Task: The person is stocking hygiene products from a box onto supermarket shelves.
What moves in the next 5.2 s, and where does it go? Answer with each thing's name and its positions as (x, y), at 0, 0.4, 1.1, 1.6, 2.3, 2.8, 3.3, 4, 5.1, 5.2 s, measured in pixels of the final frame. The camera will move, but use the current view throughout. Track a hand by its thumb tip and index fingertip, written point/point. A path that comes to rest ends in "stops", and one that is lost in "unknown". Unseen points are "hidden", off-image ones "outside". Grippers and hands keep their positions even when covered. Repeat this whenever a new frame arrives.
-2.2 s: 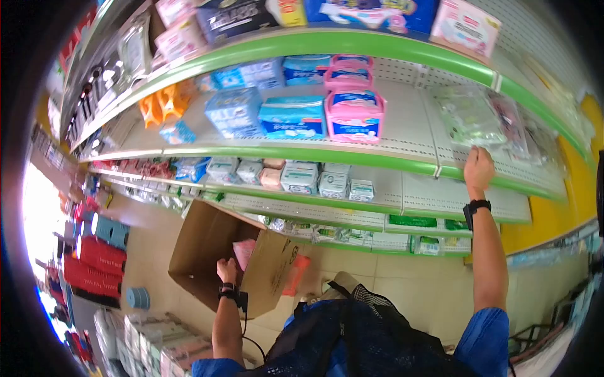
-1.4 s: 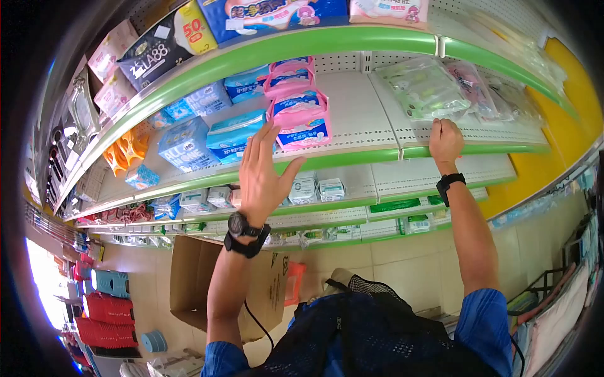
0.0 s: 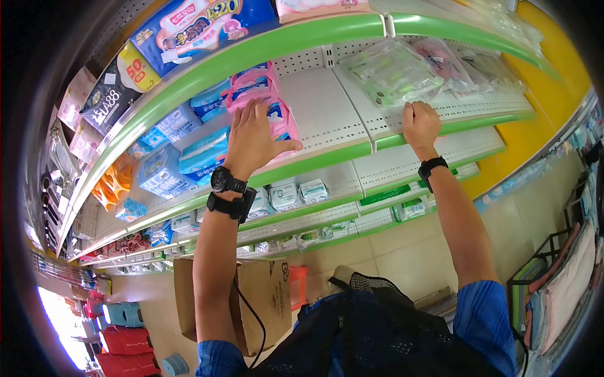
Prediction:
pink sanitary pad pack: (279, 129) (281, 132) (205, 223) (221, 299) hidden hidden hidden hidden hidden hidden
bright blue sanitary pad pack: (204, 155) (204, 155) (204, 155) (204, 155) (204, 155) (204, 155) (204, 155) (221, 152) (219, 297) (226, 295)
left hand: (297, 143)/(267, 100) (285, 151)/(274, 101) (228, 242)/(170, 220) (227, 297)/(200, 299) (196, 256)/(184, 252) (239, 184)/(218, 156) (231, 172)/(210, 150) (227, 167)/(203, 134) (227, 296)/(208, 299) (232, 296)/(215, 299)

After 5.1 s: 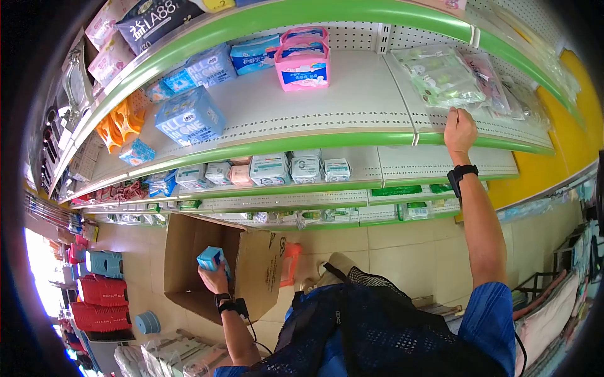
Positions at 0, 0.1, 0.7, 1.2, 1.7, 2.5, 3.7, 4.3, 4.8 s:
pale blue ALL IN ONE pack: (190, 117) (190, 117) (190, 117) (190, 117) (193, 111) (192, 112) (161, 183) (215, 254) (229, 258)
left hand: (222, 261)/(201, 260) (227, 262)/(208, 262) (186, 203)/(170, 199) (221, 137)/(185, 122) (205, 118)/(162, 107) (208, 121)/(165, 109) (175, 192)/(140, 195) (219, 254)/(198, 251) (234, 265)/(217, 259)

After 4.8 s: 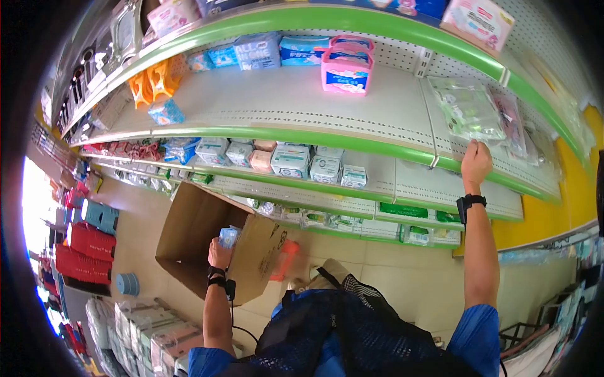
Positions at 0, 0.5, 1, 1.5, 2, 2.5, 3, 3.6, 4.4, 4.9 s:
small blue patterned pack: (166, 112) (166, 112) (166, 112) (166, 112) (169, 110) (157, 120) (206, 227) (241, 241) hidden hidden
left hand: (233, 245)/(218, 235) (240, 239)/(237, 242) (233, 230)/(228, 230) (174, 129)/(150, 125) (179, 106)/(156, 100) (167, 114)/(138, 116) (216, 224)/(189, 219) (238, 241)/(235, 243) (246, 239)/(238, 238) (244, 241)/(238, 241)

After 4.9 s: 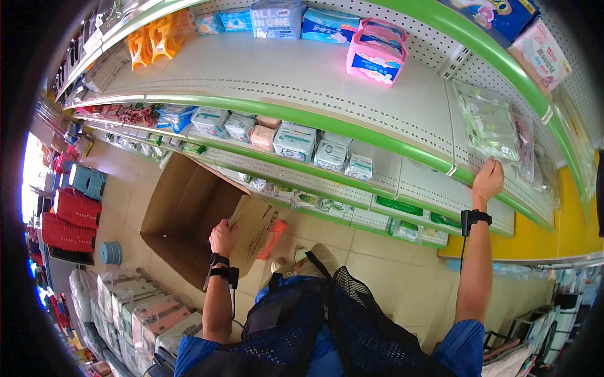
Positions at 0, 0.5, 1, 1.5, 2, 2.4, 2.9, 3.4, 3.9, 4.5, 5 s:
open cardboard box: (208, 221) (208, 221) (208, 221) (208, 221) (208, 221) (208, 221) (208, 221) (208, 220) (209, 222) (220, 221) (219, 220)
left hand: (236, 223)/(229, 222) (236, 222)/(229, 221) (235, 221)/(229, 220) (236, 221)/(228, 220) (235, 221)/(228, 220) (235, 220)/(227, 220) (235, 221)/(228, 220) (236, 222)/(229, 220) (239, 224)/(232, 223) (257, 229)/(250, 227) (261, 228)/(250, 216)

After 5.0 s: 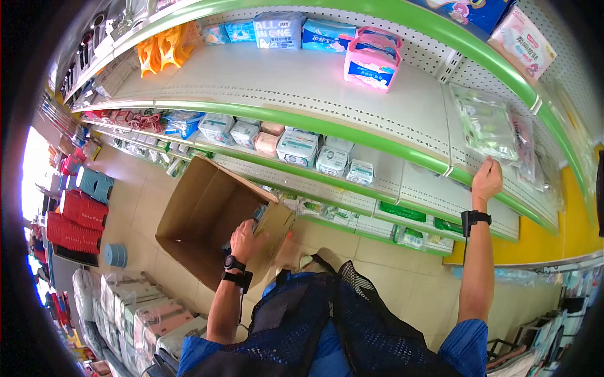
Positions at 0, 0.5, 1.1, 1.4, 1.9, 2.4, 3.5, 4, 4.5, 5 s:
pale blue ALL IN ONE pack: hidden (233, 230) (233, 230) (233, 230) (244, 235) (249, 236) (203, 213) (181, 148) (231, 68) (254, 64)
left hand: (263, 230)/(253, 219) (378, 354)/(399, 330) (384, 366)/(406, 344) (375, 354)/(395, 341) (253, 199)/(255, 193) (247, 223)/(236, 222) (194, 214)/(193, 194) (145, 159)/(166, 122) (219, 76)/(208, 42) (241, 69)/(239, 34)

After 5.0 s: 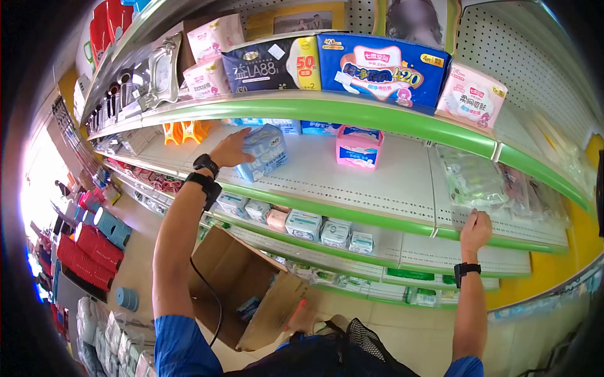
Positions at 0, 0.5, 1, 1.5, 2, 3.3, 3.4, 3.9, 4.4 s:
bright blue sanitary pad pack: (249, 307) (249, 307) (249, 307) (249, 307) (249, 307) (252, 307) (252, 306) (234, 275) (232, 249)
pale blue ALL IN ONE pack: (261, 152) (267, 154) (258, 168) (261, 168) (255, 165) stops
left hand: (251, 158)/(248, 125) (249, 161)/(268, 125) (235, 168)/(260, 140) (248, 165)/(260, 140) (214, 220)/(212, 218) (252, 310)/(246, 299) (253, 308)/(247, 298) (229, 282)/(222, 261) (232, 265)/(216, 229)
right hand: (475, 209)/(474, 217) (473, 208)/(472, 216) (474, 206)/(474, 214) (474, 207)/(473, 215) (475, 209)/(476, 206) (479, 205)/(483, 203) (484, 202)/(487, 198) (482, 208)/(481, 216) (478, 211)/(480, 208)

